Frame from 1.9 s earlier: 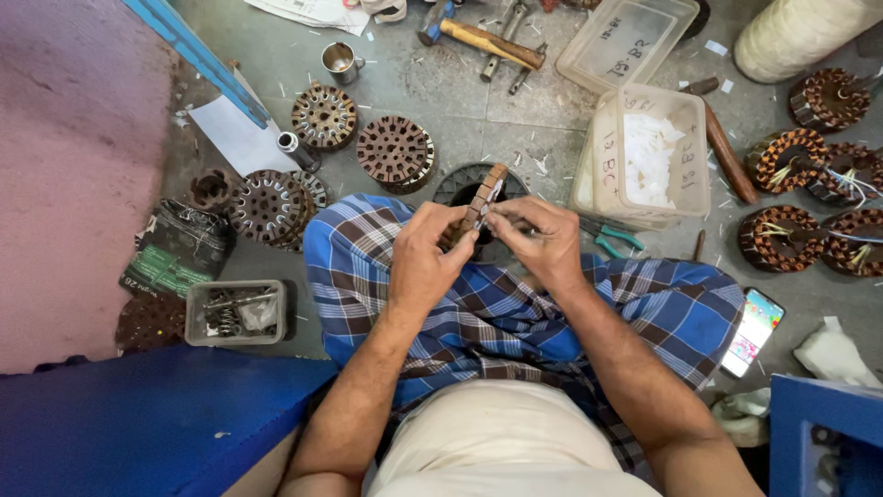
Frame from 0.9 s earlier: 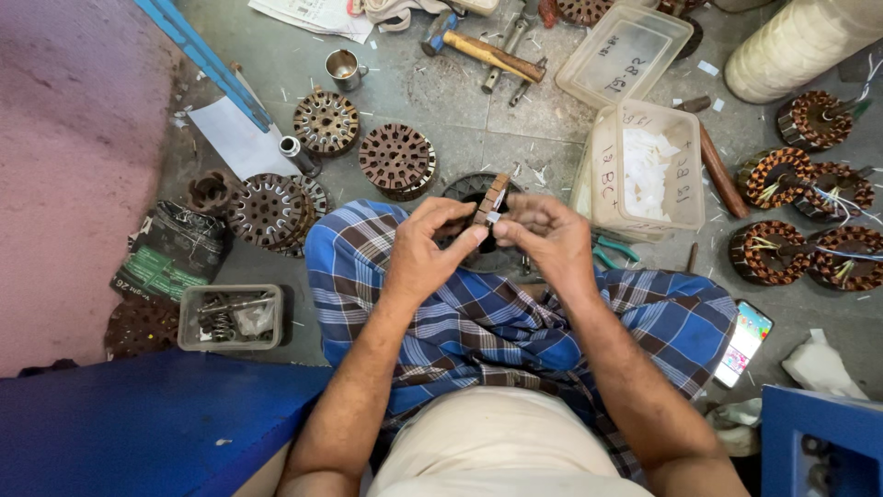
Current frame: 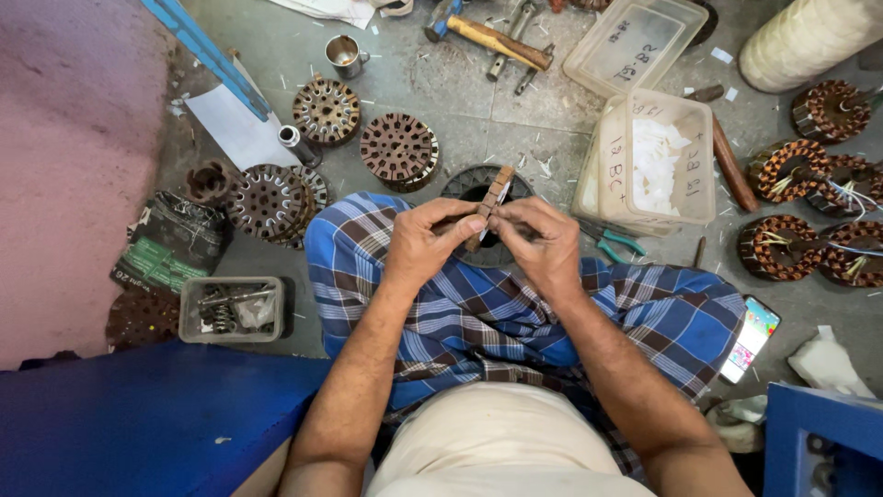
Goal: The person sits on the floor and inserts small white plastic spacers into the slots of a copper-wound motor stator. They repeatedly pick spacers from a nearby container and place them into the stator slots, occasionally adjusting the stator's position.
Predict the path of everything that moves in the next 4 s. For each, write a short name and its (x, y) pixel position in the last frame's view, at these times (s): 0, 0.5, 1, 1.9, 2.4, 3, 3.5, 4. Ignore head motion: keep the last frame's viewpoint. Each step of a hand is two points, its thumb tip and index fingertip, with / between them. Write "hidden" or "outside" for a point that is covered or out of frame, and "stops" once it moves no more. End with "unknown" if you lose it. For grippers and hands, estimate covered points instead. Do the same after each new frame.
slotted stator core lined with white spacers: (490, 203) (490, 208) (485, 199) (489, 205) (469, 209) (474, 93) (414, 96) (411, 99)
left hand: (482, 222)/(480, 206) (484, 225)/(476, 208) (476, 220)/(474, 201) (483, 228)/(472, 206) (463, 206)/(459, 186) (477, 205)/(461, 183) (484, 217)/(476, 195) (462, 199)/(451, 184)
right hand: (496, 223)/(499, 213) (500, 229)/(498, 212) (486, 235)/(488, 206) (495, 235)/(495, 214) (465, 268)/(497, 170) (477, 147)/(472, 47) (439, 129)/(393, 69) (428, 193)/(372, 127)

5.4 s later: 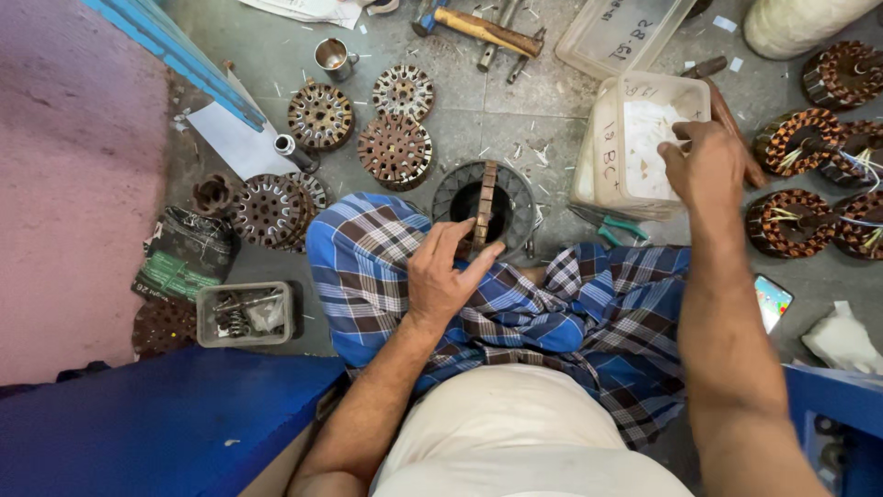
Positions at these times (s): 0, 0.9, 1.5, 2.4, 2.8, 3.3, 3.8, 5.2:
small white plastic spacer: hidden hidden (515, 255) (486, 218) (486, 218) hidden hidden hidden
left hand: (498, 246)/(472, 222) (470, 246)/(466, 237) (508, 261)/(505, 256) (472, 237)/(467, 213) (475, 239)/(470, 215) (475, 241)/(470, 213) (475, 241)/(471, 212) (484, 252)/(467, 213)
right hand: (655, 150)/(674, 129) (659, 144)/(661, 141) (527, 263)/(528, 242) (497, 227)/(497, 215) (492, 226)/(492, 215) (490, 217)/(491, 210) (492, 222)/(492, 215) (571, 186)/(573, 178)

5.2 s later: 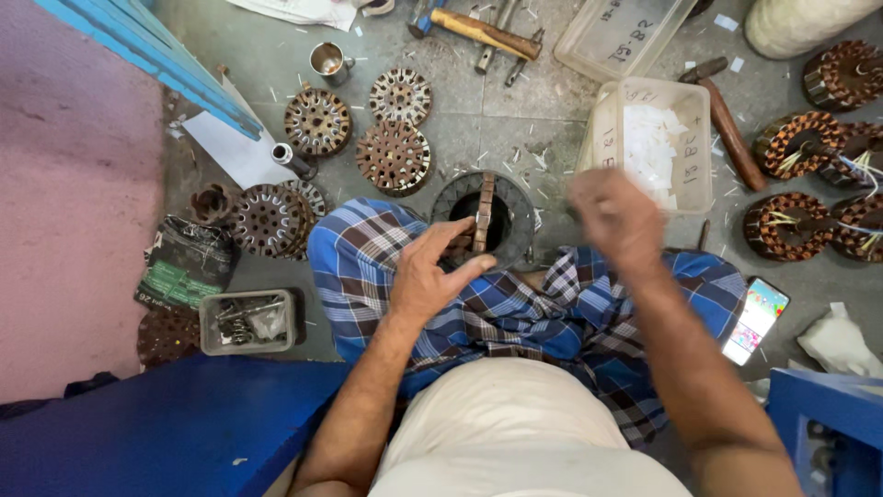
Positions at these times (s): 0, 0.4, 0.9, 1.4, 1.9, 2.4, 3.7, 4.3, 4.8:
small white plastic spacer: hidden hidden hidden (537, 254) (516, 252) (500, 274) hidden hidden hidden
left hand: (490, 262)/(471, 223) (487, 242)/(472, 233) (485, 240)/(472, 223) (516, 259)/(522, 252) (504, 260)/(505, 254) (493, 268)/(487, 262) (483, 235)/(471, 222) (479, 245)/(466, 222) (482, 249)/(472, 222)
right hand: (576, 192)/(578, 184) (627, 190)/(632, 172) (626, 171)/(636, 160) (553, 250)/(540, 237) (526, 261)/(526, 246) (512, 295)/(509, 266) (493, 217)/(495, 208) (491, 225)/(490, 217) (491, 236)/(489, 224)

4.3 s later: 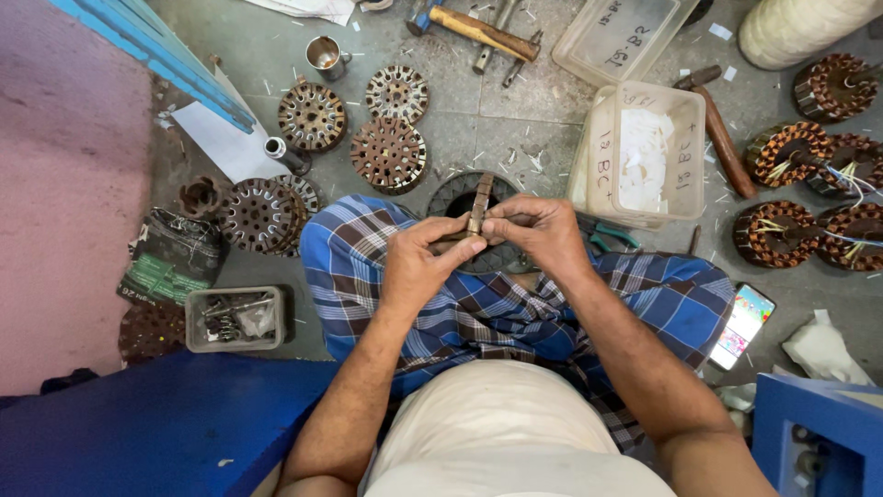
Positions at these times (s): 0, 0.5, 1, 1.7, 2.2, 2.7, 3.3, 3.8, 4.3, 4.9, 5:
small white plastic spacer: hidden hidden hidden hidden hidden hidden hidden (556, 243) (525, 273) (505, 275) (504, 266)
left hand: (478, 245)/(464, 221) (481, 248)/(471, 221) (483, 245)/(465, 215) (484, 242)/(466, 222) (488, 235)/(478, 224) (499, 252)/(474, 228) (493, 247)/(470, 235) (510, 262)/(505, 254) (517, 280)/(519, 269) (498, 276)/(495, 273) (495, 267)/(494, 262)
right hand: (489, 225)/(489, 217) (489, 236)/(488, 224) (510, 226)/(507, 207) (627, 172)/(631, 161) (646, 182)/(653, 167) (630, 189)/(639, 173) (657, 168)/(663, 157) (579, 250)/(570, 242) (535, 273)/(537, 264) (511, 289)/(512, 273) (514, 277)/(513, 261)

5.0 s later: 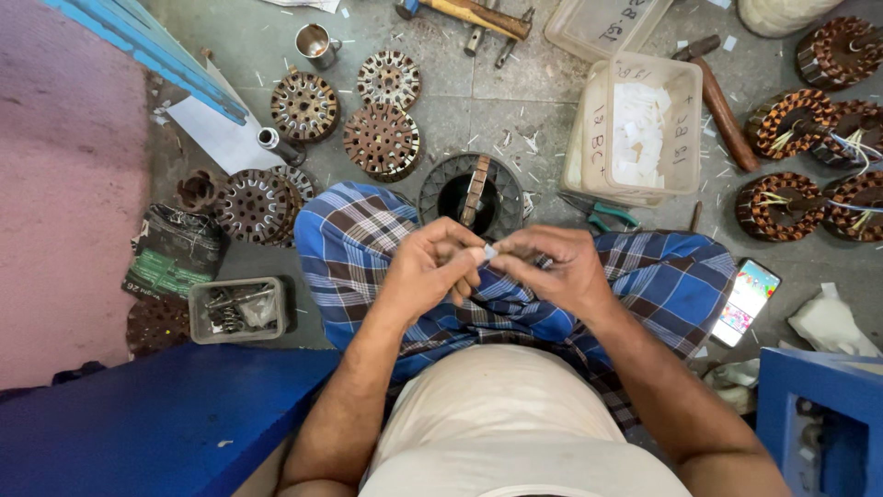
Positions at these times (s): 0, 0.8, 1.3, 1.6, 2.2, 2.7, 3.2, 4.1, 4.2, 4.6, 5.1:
small white plastic spacer: (488, 253) hidden hidden (474, 202) (473, 202) hidden hidden hidden hidden hidden hidden
left hand: (479, 254)/(478, 249) (462, 231)/(456, 201) (464, 234)/(455, 204) (461, 231)/(453, 202) (462, 227)/(459, 199) (461, 228)/(456, 196) (466, 231)/(457, 201) (467, 234)/(455, 208) (464, 232)/(450, 206) (451, 220)/(443, 206) (527, 248)/(526, 235)
right hand: (498, 263)/(497, 247) (480, 211)/(480, 198) (479, 207)/(482, 200) (475, 208)/(478, 196) (477, 210)/(478, 200) (474, 211)/(478, 202) (478, 219)/(478, 201) (618, 147)/(622, 143) (621, 146)/(628, 134) (631, 150)/(631, 143) (552, 239)/(551, 226)

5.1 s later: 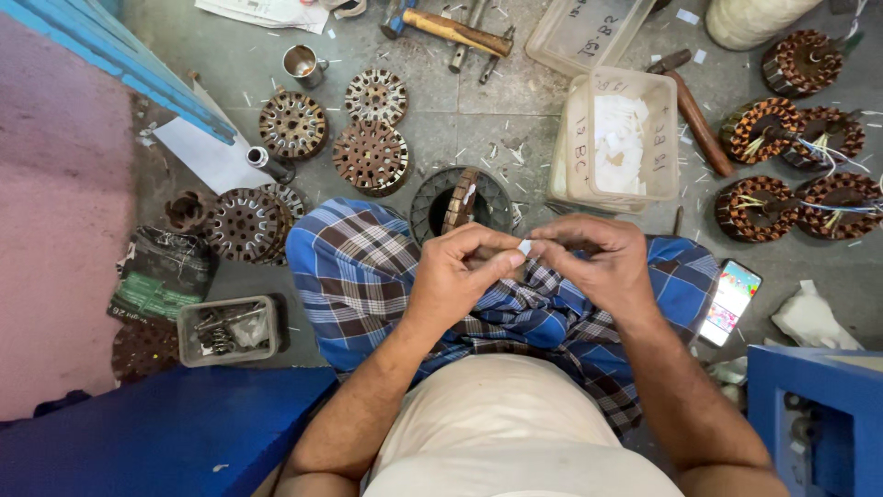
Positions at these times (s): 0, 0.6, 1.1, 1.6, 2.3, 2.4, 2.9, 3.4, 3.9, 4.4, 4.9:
small white plastic spacer: (524, 247) (506, 250) (482, 263) (472, 270) (461, 214) (461, 216) (462, 215) (462, 214) hidden hidden hidden
left hand: (518, 257)/(517, 244) (496, 261)/(495, 250) (475, 266)/(474, 256) (464, 264)/(459, 262) (451, 243)/(442, 213) (450, 244)/(442, 215) (448, 242)/(441, 219) (452, 243)/(446, 209) (448, 246)/(445, 214) (448, 247)/(442, 214) (447, 244)/(439, 226)
right hand: (543, 247)/(542, 235) (635, 167)/(643, 153) (495, 264)/(491, 250) (482, 287)/(477, 264) (468, 224)/(467, 211) (467, 226)/(467, 212) (467, 221)/(472, 212) (474, 220)/(472, 213) (467, 225)/(468, 216) (464, 232)/(461, 215) (597, 164)/(605, 144)

